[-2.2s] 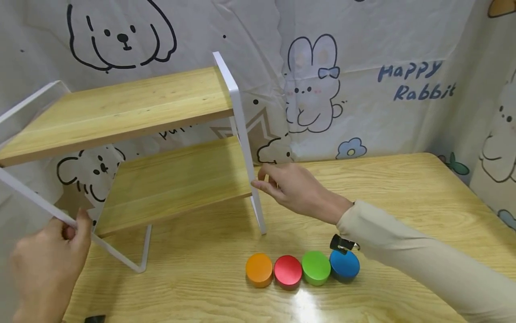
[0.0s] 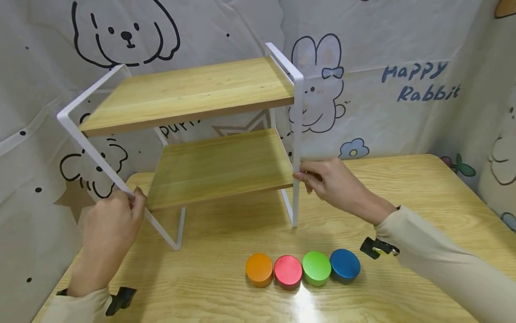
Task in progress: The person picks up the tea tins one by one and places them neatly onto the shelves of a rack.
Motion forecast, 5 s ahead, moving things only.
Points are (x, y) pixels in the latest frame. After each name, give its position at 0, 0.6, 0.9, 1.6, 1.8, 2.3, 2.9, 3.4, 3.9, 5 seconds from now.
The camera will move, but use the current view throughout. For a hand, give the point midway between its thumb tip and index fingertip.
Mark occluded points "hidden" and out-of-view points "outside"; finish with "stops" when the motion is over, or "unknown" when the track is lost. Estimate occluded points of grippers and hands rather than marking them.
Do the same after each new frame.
two-tier wooden rack with white frame: (219, 154) (236, 152) (239, 152) (254, 150) (258, 149) (270, 147) (281, 147) (292, 147) stops
left hand: (136, 203) (153, 196) (154, 195) (169, 189) (179, 186) (187, 182) (206, 187) (216, 189) (215, 188) (215, 183)
right hand: (296, 181) (315, 184) (317, 188) (333, 183) (342, 178) (356, 176) (372, 180) (386, 181) (382, 175) (376, 188)

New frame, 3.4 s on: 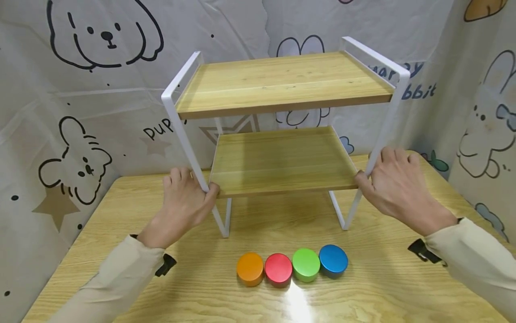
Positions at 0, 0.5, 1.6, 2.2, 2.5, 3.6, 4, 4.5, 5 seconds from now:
blue round tea tin: (333, 261) (333, 261) (333, 261) (333, 261) (333, 261) (332, 256) (334, 251) (325, 245) (322, 239)
right hand: (368, 178) (365, 172) (360, 185) (329, 254) (329, 259) (326, 255) (328, 249) (319, 244) (314, 240)

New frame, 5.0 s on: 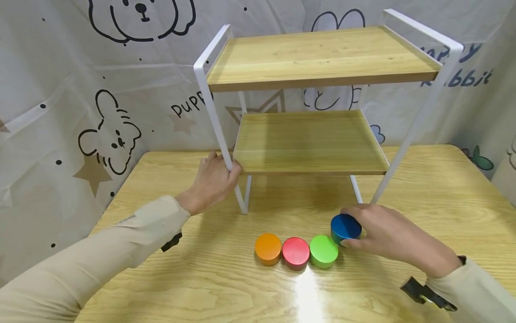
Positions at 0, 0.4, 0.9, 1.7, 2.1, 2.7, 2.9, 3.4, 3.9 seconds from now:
blue round tea tin: (346, 230) (330, 212) (303, 185) (267, 156) (259, 154) stops
right hand: (337, 230) (322, 212) (298, 185) (264, 154) (256, 152) (252, 151) (252, 150) (252, 147) (275, 157)

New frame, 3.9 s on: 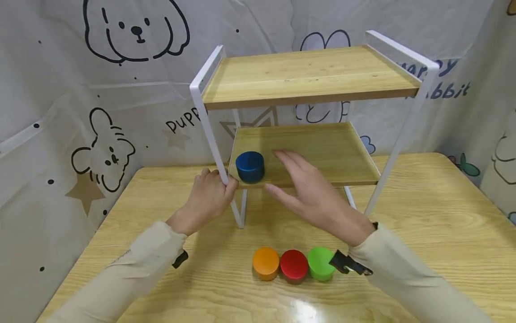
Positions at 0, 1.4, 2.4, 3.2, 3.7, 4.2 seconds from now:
right hand: (269, 169) (330, 223) (320, 243) (313, 262) (313, 264) (312, 253)

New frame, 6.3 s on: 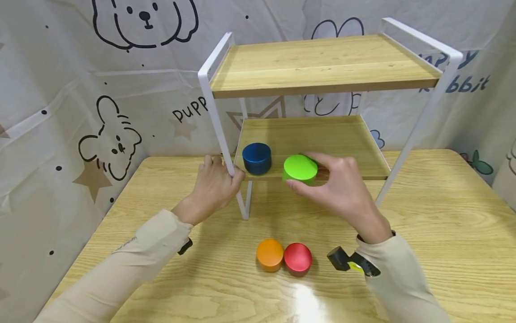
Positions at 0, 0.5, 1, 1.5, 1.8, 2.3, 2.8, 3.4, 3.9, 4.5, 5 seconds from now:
green round tea tin: (300, 170) (297, 161) (298, 155) stops
right hand: (292, 172) (289, 163) (292, 152) (291, 152) (291, 153) (291, 153) (293, 153) (314, 162) (328, 186) (309, 216) (294, 235)

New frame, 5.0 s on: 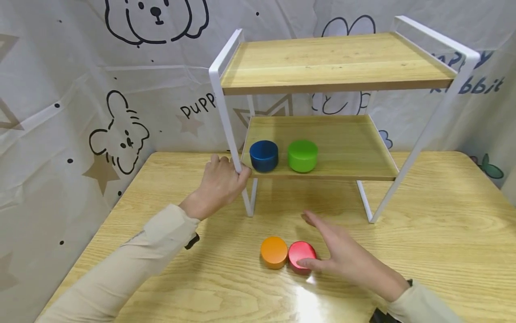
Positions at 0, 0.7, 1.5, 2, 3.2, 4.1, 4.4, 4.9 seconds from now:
red round tea tin: (302, 257) (302, 257) (302, 257) (305, 255) (336, 227) (358, 204) (356, 198) (350, 181)
right hand: (300, 233) (294, 249) (294, 255) (297, 256) (328, 228) (349, 203) (348, 198) (343, 182)

